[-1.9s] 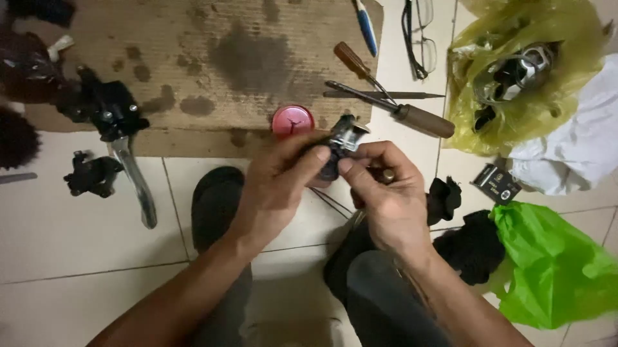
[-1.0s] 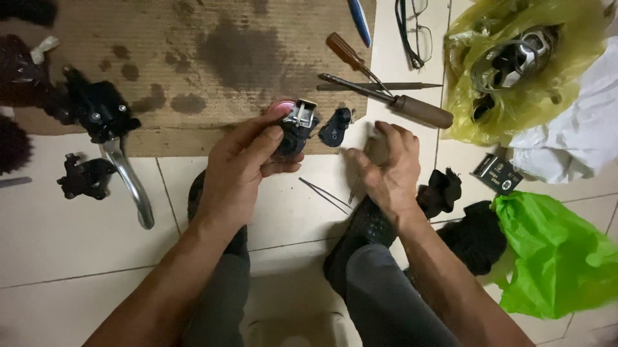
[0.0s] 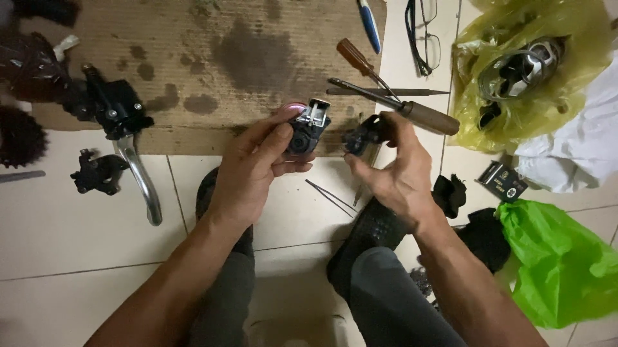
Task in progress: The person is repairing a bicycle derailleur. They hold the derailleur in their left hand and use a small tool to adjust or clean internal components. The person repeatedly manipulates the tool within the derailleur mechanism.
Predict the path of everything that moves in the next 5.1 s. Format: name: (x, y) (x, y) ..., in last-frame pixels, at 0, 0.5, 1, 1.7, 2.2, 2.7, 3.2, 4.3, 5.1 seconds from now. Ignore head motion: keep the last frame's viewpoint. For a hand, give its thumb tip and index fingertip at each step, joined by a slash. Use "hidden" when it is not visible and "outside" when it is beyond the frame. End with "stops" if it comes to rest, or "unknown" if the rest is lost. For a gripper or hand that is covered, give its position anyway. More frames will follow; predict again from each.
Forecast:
black and silver derailleur mechanism: (307, 129) (314, 131) (323, 134) (328, 133) (326, 132) (327, 132) (329, 129) (316, 129) (299, 132)
black cover with clamp ring: (365, 136) (363, 144) (353, 148) (338, 144) (349, 149) (349, 147) (351, 146) (355, 141) (353, 135)
left hand: (285, 129)/(296, 111) (288, 125)/(306, 116) (291, 124)/(314, 117) (297, 128)/(318, 117) (295, 129)/(317, 115) (304, 135)/(317, 119) (305, 138)/(315, 118) (294, 135)/(310, 121) (276, 139)/(291, 120)
right hand: (348, 161)/(384, 112) (344, 170)/(399, 116) (336, 176)/(386, 120) (324, 169)/(368, 117) (335, 175)/(380, 121) (332, 174)/(379, 116) (331, 170)/(383, 121) (336, 165)/(386, 113) (337, 159)/(382, 110)

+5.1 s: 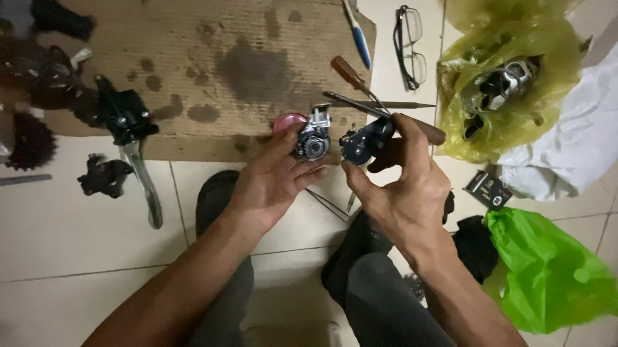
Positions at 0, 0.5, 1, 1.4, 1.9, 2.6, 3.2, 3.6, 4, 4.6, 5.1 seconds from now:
black and silver derailleur mechanism: (314, 136) (336, 133) (342, 133) (342, 131) (342, 130) (341, 138) (340, 138) (339, 139) (341, 139) (342, 137) (343, 135)
black cover with clamp ring: (366, 141) (356, 146) (354, 144) (353, 144) (357, 143) (375, 143) (384, 145) (389, 145) (385, 145) (366, 148) (359, 149)
left hand: (292, 140)/(306, 125) (311, 140)/(324, 125) (319, 141)/(330, 126) (318, 142)/(329, 128) (317, 138)/(331, 126) (315, 138)/(334, 126) (315, 140)/(333, 124) (316, 139)/(331, 131) (319, 144)/(328, 132) (320, 145)/(332, 131) (319, 142)/(334, 128)
right hand: (348, 163)/(395, 119) (341, 171)/(385, 121) (338, 169)/(384, 118) (340, 171)/(380, 116) (342, 169)/(387, 116) (354, 166)/(405, 122) (365, 168)/(414, 125) (368, 167)/(419, 126) (363, 168)/(413, 126) (347, 169)/(400, 127) (346, 180)/(384, 120)

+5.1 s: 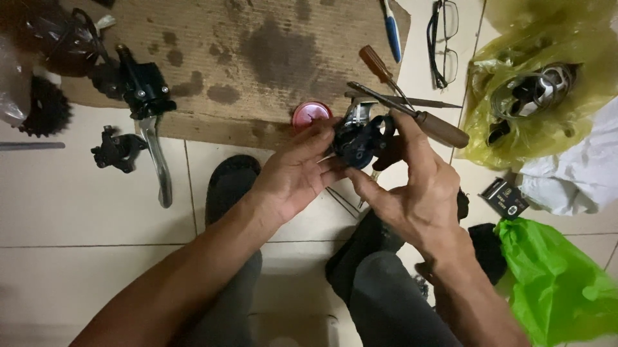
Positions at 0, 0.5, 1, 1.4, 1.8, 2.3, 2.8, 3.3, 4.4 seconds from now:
black and silver derailleur mechanism: (351, 127) (351, 128) (350, 129) (349, 130) (351, 133) (349, 129) (350, 127) (351, 125) (314, 107)
black cover with clamp ring: (368, 142) (366, 137) (371, 136) (372, 137) (382, 138) (366, 136) (363, 136) (362, 136) (385, 152)
left hand: (327, 134)/(342, 120) (327, 134)/(337, 123) (327, 133)/(341, 122) (327, 133)/(342, 123) (327, 132)/(343, 123) (326, 134)/(341, 121) (329, 133)/(342, 123) (330, 134)/(345, 124) (290, 111)/(311, 103)
right hand: (353, 173)/(395, 113) (360, 171)/(393, 103) (361, 169)/(396, 101) (363, 169)/(393, 102) (370, 167)/(403, 103) (358, 171)/(391, 104) (357, 169)/(389, 102) (355, 169)/(385, 104) (374, 172)/(399, 133)

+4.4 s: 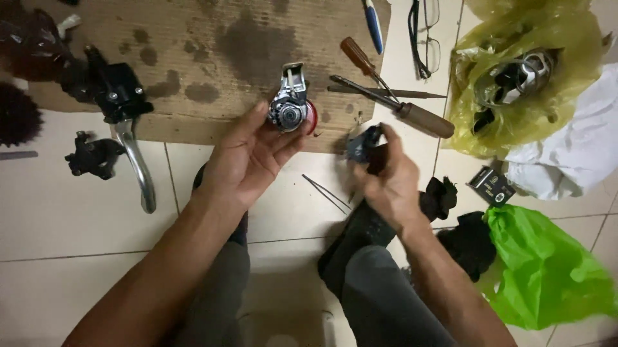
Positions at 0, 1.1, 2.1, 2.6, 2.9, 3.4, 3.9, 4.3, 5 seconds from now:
black and silver derailleur mechanism: (290, 102) (302, 115) (307, 118) (310, 121) stops
black cover with clamp ring: (365, 146) (332, 148) stops
left hand: (264, 108)/(288, 99) (280, 120)/(290, 101) (283, 121)/(295, 106) (286, 123)/(294, 107) (288, 124)/(302, 113) stops
right hand: (356, 167)/(380, 125) (353, 121)/(361, 120) (362, 124)/(362, 105) (361, 124)/(363, 98) (361, 120)/(355, 104) (360, 119)/(358, 105) (357, 123)/(354, 111) (358, 124)/(358, 113) (368, 137)/(365, 111)

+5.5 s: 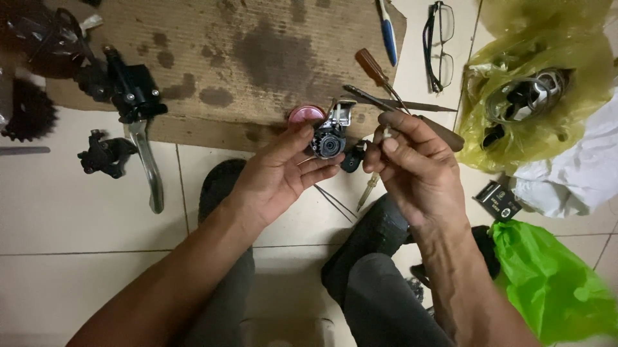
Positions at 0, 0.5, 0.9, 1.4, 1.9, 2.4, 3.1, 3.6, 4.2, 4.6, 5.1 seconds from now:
tiny silver metal part: (387, 132) (383, 131) (366, 134) (356, 132) (347, 131) (339, 137) (359, 132) (370, 130) (364, 137) (353, 143) (353, 142)
left hand: (308, 132)/(320, 122) (309, 133)/(322, 126) (310, 134)/(326, 128) (313, 136)/(326, 130) (314, 138)/(328, 129) (315, 138)/(327, 130) (315, 138)/(327, 131) (316, 136)/(333, 129) (316, 138)/(326, 130) stops
right hand: (388, 148)/(383, 120) (382, 146)/(386, 128) (366, 144)/(372, 128) (358, 138)/(361, 127) (350, 138)/(355, 130) (346, 141)/(346, 137) (363, 137)/(367, 133) (375, 137)/(377, 112) (370, 139)/(370, 139) (354, 143)/(358, 140) (355, 147)/(357, 143)

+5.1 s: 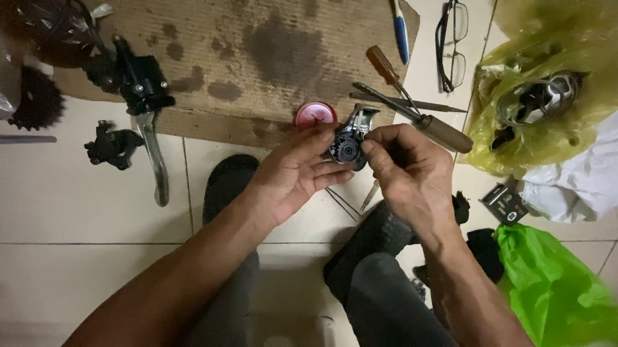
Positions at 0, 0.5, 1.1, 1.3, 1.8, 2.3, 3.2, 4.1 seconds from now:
tiny silver metal part: (363, 141) hidden hidden hidden (352, 146) (373, 143) (363, 147) (375, 150)
left hand: (329, 136)/(337, 130) (330, 136)/(337, 133) (339, 146)/(333, 128) (338, 145)/(333, 127) (339, 141)/(332, 130) (338, 140)/(335, 131) (349, 150)/(341, 135) (349, 153)/(345, 135)
right hand: (366, 145)/(367, 142) (363, 150)/(363, 146) (351, 153)/(353, 153) (349, 153)/(352, 153) (354, 151)/(355, 150) (379, 146)/(379, 139) (361, 156)/(368, 146) (381, 156)/(385, 144)

